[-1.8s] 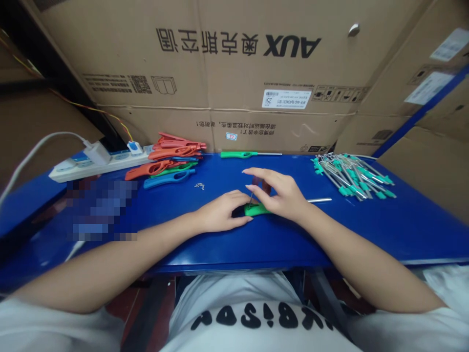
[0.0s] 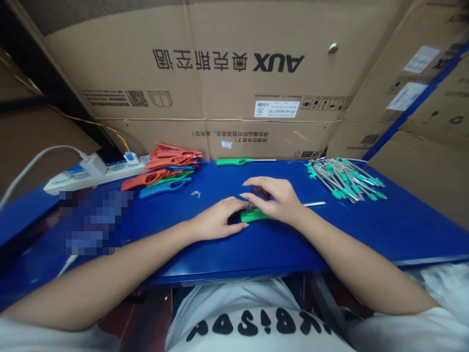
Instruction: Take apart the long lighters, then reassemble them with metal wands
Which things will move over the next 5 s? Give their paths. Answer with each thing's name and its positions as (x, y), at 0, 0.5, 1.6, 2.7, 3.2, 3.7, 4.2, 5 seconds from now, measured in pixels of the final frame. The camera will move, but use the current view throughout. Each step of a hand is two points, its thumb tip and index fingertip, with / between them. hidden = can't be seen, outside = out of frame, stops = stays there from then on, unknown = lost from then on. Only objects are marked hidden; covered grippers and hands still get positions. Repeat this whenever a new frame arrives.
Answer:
green long lighter: (259, 214) (258, 214) (240, 167) stops
red lighter shell half: hidden hidden hidden hidden hidden hidden (199, 167) (255, 216)
red lighter shell half: hidden hidden hidden hidden hidden hidden (199, 170) (255, 219)
left hand: (248, 226)/(253, 215) (252, 224)/(251, 213) (222, 172)/(223, 165) (221, 169)/(223, 163) (181, 171)/(167, 168) (162, 178)/(152, 177) (204, 177)/(201, 178) (246, 224)/(254, 207)
right hand: (245, 196)/(240, 185) (244, 200)/(238, 187) (309, 168)/(306, 167) (308, 182)/(303, 177) (302, 169)/(301, 167) (298, 167)/(296, 167) (281, 169)/(277, 167) (260, 201)/(256, 201)

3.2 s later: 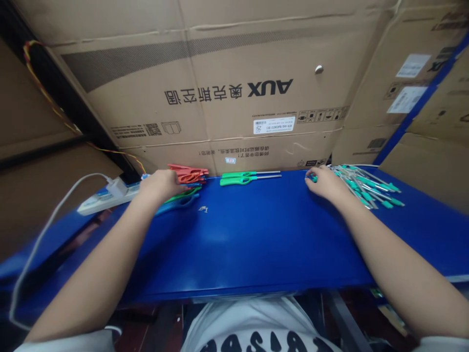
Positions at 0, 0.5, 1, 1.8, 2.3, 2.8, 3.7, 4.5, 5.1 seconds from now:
red lighter shell half: hidden hidden (205, 184) (258, 229) (249, 213) (256, 202) (246, 211) (253, 206) (254, 204)
red lighter shell half: hidden hidden (205, 187) (260, 232) (250, 217) (252, 215) (253, 227) (254, 218) (258, 217)
left hand: (190, 188)/(177, 186) (174, 195)/(165, 195) (210, 193)/(207, 194) (251, 238)/(259, 220) (245, 221)/(250, 208) (240, 221)/(246, 198) (244, 215)/(246, 201) (249, 225)/(252, 218) (248, 223)/(251, 216)
right hand: (307, 179)/(306, 177) (302, 177)/(300, 177) (282, 181)/(278, 179) (265, 214)/(261, 214) (265, 222)/(267, 219) (272, 192)/(273, 196) (268, 219)/(263, 213) (268, 211)/(267, 210) (270, 205)/(265, 202)

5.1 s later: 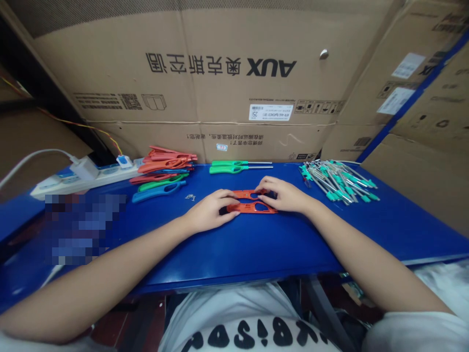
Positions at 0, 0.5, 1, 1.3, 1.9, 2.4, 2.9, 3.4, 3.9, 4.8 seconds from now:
red lighter shell half: (245, 195) (244, 195) (244, 195) (236, 196) stops
red lighter shell half: (248, 207) (248, 208) (244, 206) (237, 209) (235, 212) stops
metal wand with wires: hidden hidden hidden (307, 164) (267, 189) (263, 191) (266, 208) stops
left hand: (238, 213)/(241, 206) (237, 212)/(239, 205) (231, 212)/(233, 208) (222, 215)/(223, 213) (227, 210)/(227, 196) (234, 202)/(235, 187) (235, 204)/(235, 202) (229, 208)/(233, 208) (230, 212)/(234, 214) (231, 213)/(234, 215)

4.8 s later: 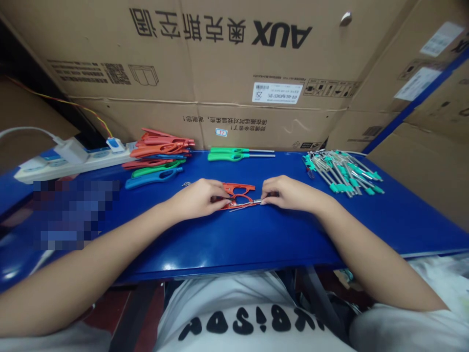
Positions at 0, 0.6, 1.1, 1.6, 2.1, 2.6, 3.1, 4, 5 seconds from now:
left hand: (230, 203)/(232, 204) (230, 203)/(233, 205) (229, 202)/(232, 201) (226, 201)/(227, 202) (227, 203)/(229, 205) (231, 207)/(229, 211) (233, 215)/(233, 215) (235, 214)/(236, 212) (238, 214)/(242, 208)
right hand: (264, 202)/(265, 204) (271, 200)/(269, 208) (265, 202)/(261, 202) (250, 208)/(247, 208) (249, 209)/(250, 207) (247, 209)/(250, 205) (247, 206)/(246, 205) (249, 204)/(248, 207) (247, 201)/(251, 206)

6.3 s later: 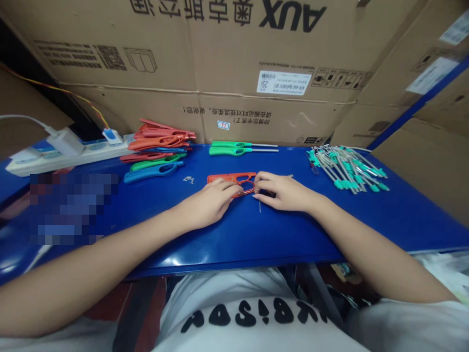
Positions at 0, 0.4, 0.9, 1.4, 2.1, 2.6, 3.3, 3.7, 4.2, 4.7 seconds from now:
metal wand with wires: (267, 184) (268, 184) (269, 185) (268, 186) (273, 187) (277, 188) (278, 194) stops
teal plastic trigger: hidden hidden hidden hidden hidden hidden (313, 159) (306, 161) (289, 166) (273, 176)
right hand: (256, 197)/(257, 197) (257, 199)/(253, 195) (257, 199)/(251, 194) (258, 198)/(250, 195) (274, 171)/(269, 166) (324, 166)/(323, 159) (319, 157)/(317, 157) (307, 164)/(301, 157) (287, 170)/(289, 165) (276, 180)/(278, 180)

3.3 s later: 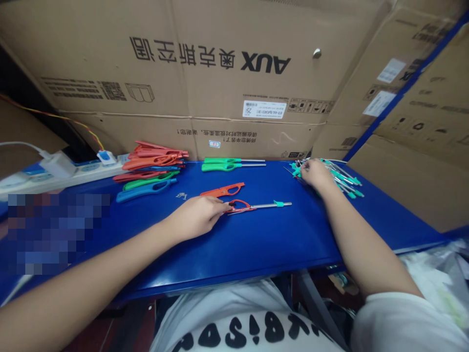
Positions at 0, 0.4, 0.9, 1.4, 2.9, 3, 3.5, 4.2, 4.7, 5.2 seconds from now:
red lighter shell half: (232, 207) (232, 207) (230, 209) (230, 209) (225, 214) stops
teal plastic trigger: (298, 171) (291, 173) (276, 179) (262, 189) (235, 210) stops
left hand: (223, 212)/(235, 212) (227, 213)/(235, 211) (230, 213)/(238, 204) (230, 214)/(237, 205) (232, 221)/(231, 213) stops
right hand: (302, 170)/(300, 170) (292, 176)/(287, 170) (274, 182)/(276, 178) (265, 193)/(267, 193) (245, 211)/(244, 215) (246, 211)/(245, 216) stops

